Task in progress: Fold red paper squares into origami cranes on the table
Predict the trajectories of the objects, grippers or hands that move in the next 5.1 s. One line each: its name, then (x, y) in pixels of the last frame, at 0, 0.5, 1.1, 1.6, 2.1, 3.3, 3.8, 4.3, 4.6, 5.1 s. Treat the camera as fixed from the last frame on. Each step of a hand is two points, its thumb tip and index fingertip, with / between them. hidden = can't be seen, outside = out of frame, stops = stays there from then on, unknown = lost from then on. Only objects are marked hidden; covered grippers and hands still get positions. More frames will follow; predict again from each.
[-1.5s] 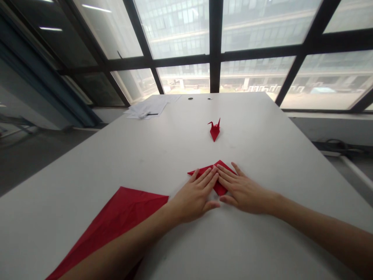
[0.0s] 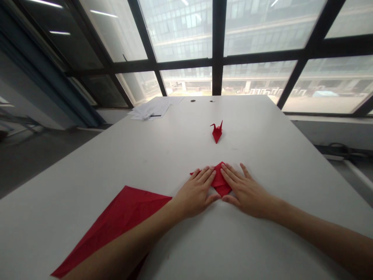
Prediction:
partly folded red origami paper: (219, 179) (219, 180) (219, 179) (219, 179) (221, 178) (220, 166) (217, 176) (219, 180) (219, 180) (217, 183)
left hand: (221, 197)/(218, 172) (223, 201)/(220, 171) (213, 203)/(222, 185) (208, 200)/(219, 188) (210, 194)/(218, 185) (195, 166)/(200, 157) (210, 186)/(216, 178) (214, 195)/(222, 184) (214, 195)/(222, 184) (215, 199)/(223, 186)
right hand: (222, 199)/(219, 170) (222, 200)/(218, 171) (222, 198)/(217, 172) (222, 198)/(217, 170) (236, 167)/(227, 163) (230, 176)/(227, 174) (227, 178)/(222, 178) (231, 170)/(224, 164) (231, 171)/(225, 164) (233, 177)/(225, 175)

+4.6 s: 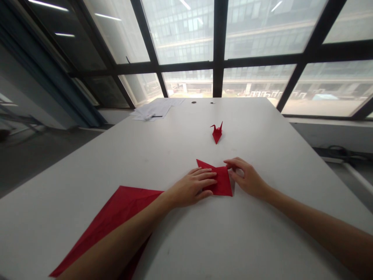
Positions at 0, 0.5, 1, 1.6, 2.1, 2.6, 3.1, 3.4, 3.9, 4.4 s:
left hand: (213, 194)/(221, 183) (214, 198)/(222, 185) (215, 201)/(221, 190) (211, 190)/(219, 184) (213, 192)/(223, 185) (209, 182)/(214, 177) (209, 185)/(217, 179) stops
right hand: (230, 171)/(224, 164) (232, 176)/(224, 174) (227, 178)/(222, 175) (222, 190)/(219, 186) (221, 194)/(221, 187) (225, 184)/(216, 180) (223, 189)/(217, 175) (226, 185)/(217, 179) (226, 189)/(216, 180) (225, 186)/(214, 178)

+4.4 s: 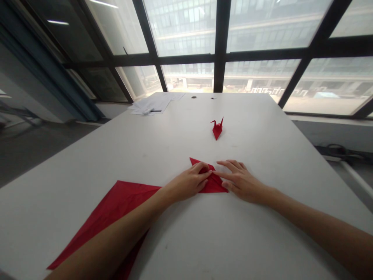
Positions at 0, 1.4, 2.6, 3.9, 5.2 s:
partly folded red origami paper: (212, 179) (209, 176) (213, 182) (214, 185) (210, 187)
left hand: (208, 180)/(216, 176) (207, 181)/(208, 158) (209, 183)/(217, 180) (210, 188)/(213, 181) (210, 186)/(219, 173)
right hand: (224, 183)/(213, 174) (223, 189)/(212, 171) (223, 184)/(214, 179) (227, 176)/(225, 165) (220, 186)/(213, 185)

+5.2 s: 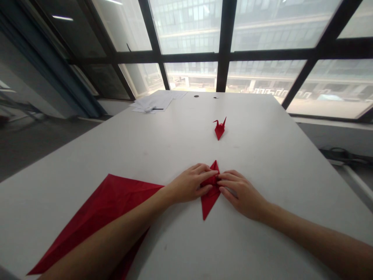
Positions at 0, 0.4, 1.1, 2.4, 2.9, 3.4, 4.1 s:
partly folded red origami paper: (211, 188) (211, 188) (211, 188) (211, 185) (211, 185) (214, 183) (219, 180)
left hand: (211, 187)/(221, 174) (211, 187)/(219, 180) (210, 187)/(218, 181) (204, 172)/(205, 169) (203, 172)/(203, 171) (201, 168)/(203, 169) (207, 177)/(209, 162)
right hand: (221, 187)/(214, 186) (223, 182)/(217, 169) (223, 177)/(220, 163) (223, 179)/(222, 166) (224, 180)/(221, 171) (228, 174)/(224, 162) (230, 167)/(228, 160)

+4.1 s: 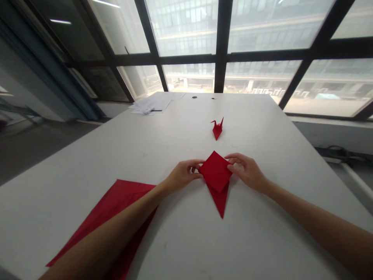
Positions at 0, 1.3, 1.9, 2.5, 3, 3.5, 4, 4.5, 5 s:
partly folded red origami paper: (217, 179) (216, 186) (214, 187) (212, 193) (215, 184) (216, 183) (217, 183) (218, 190) (219, 192)
left hand: (205, 176)/(207, 162) (205, 179)/(208, 173) (208, 169)/(210, 171) (210, 177)/(211, 176) (205, 164)/(207, 168) (206, 172)/(208, 170) (205, 180)/(209, 178) (206, 181)/(207, 185) (209, 185)/(209, 188)
right hand: (228, 166)/(225, 159) (227, 174)/(222, 170) (227, 172)/(221, 175) (222, 176)/(220, 180) (226, 166)/(225, 170) (226, 165)/(225, 169) (227, 165)/(225, 170) (226, 169)/(225, 172) (222, 173)/(221, 179)

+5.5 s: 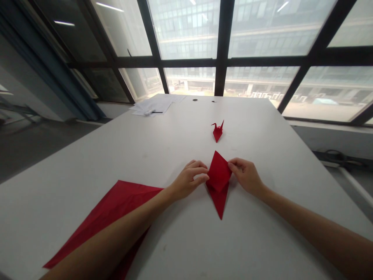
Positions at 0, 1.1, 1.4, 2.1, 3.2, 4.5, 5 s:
partly folded red origami paper: (219, 180) (211, 182) (211, 186) (211, 189) (216, 182) (215, 180) (211, 188)
left hand: (210, 176)/(210, 180) (208, 173)/(209, 175) (210, 181)/(210, 182) (210, 195)/(217, 182) (212, 187)/(217, 181) (215, 188)/(216, 180) (207, 180)/(213, 172)
right hand: (229, 164)/(227, 169) (223, 176)/(222, 179) (221, 188)/(219, 188) (217, 195)/(216, 189) (223, 183)/(216, 171) (222, 188)/(222, 171) (221, 187)/(213, 174)

